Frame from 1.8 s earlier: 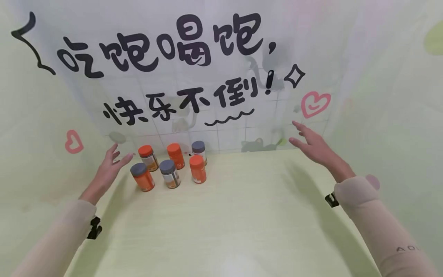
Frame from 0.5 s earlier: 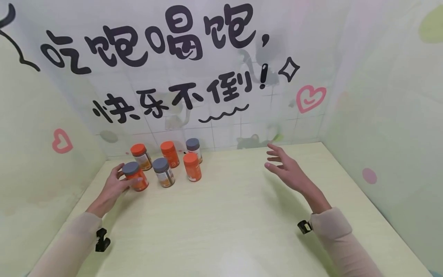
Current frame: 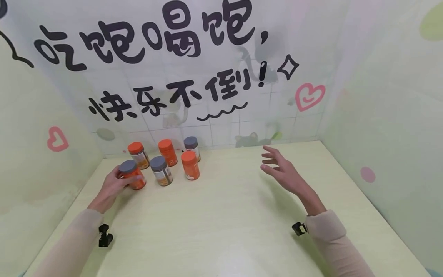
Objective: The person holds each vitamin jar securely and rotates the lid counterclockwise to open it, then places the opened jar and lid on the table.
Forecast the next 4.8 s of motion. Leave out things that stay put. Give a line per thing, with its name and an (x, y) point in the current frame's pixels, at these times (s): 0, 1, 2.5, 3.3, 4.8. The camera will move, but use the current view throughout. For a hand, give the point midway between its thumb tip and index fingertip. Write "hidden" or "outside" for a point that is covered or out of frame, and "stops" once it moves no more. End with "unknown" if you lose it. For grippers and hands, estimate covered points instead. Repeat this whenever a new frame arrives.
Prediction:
orange vitamin jar: (134, 178) (144, 184) (224, 186) (231, 188) (229, 189)
gray jar lid: (127, 166) (143, 167) (230, 177) (237, 179) (236, 181)
left hand: (129, 169) (146, 171) (228, 185) (231, 190) (231, 191)
right hand: (256, 156) (243, 168) (227, 178) (225, 180) (224, 184)

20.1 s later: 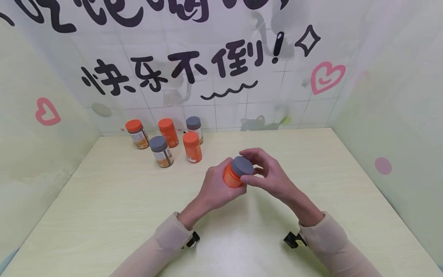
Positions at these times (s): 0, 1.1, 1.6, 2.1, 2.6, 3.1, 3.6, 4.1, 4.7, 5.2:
orange vitamin jar: (233, 175) (234, 176) (235, 175) (235, 175) (237, 174) (236, 170) (232, 164) (238, 162) (255, 154) (267, 148)
gray jar lid: (242, 166) (243, 166) (244, 165) (244, 165) (253, 157) (267, 150) (273, 145) (285, 139) (296, 139) (300, 145)
left hand: (238, 177) (238, 176) (239, 176) (238, 176) (239, 176) (242, 170) (238, 162) (237, 157) (252, 148) (264, 143)
right hand: (234, 165) (234, 164) (236, 164) (237, 163) (246, 156) (257, 149) (267, 144) (278, 139) (286, 138) (292, 143)

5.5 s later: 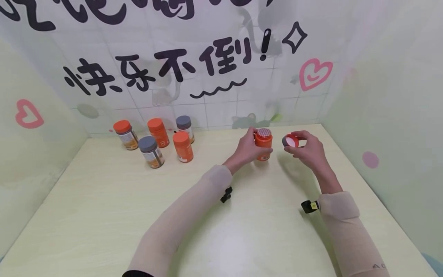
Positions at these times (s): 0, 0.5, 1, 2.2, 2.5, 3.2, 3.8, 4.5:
gray jar lid: (290, 142) (293, 143) (291, 148) (287, 157) stops
white-labeled jar with gray lid: (151, 152) (151, 152) (151, 152) (151, 152) (151, 152) (150, 153) (149, 151) (165, 150)
left hand: (260, 141) (262, 147) (243, 146) (134, 139) (139, 143) (144, 147) (144, 143) (166, 141)
right hand: (282, 141) (284, 142) (283, 147) (280, 156) (281, 156) (287, 150) (282, 134) (271, 135)

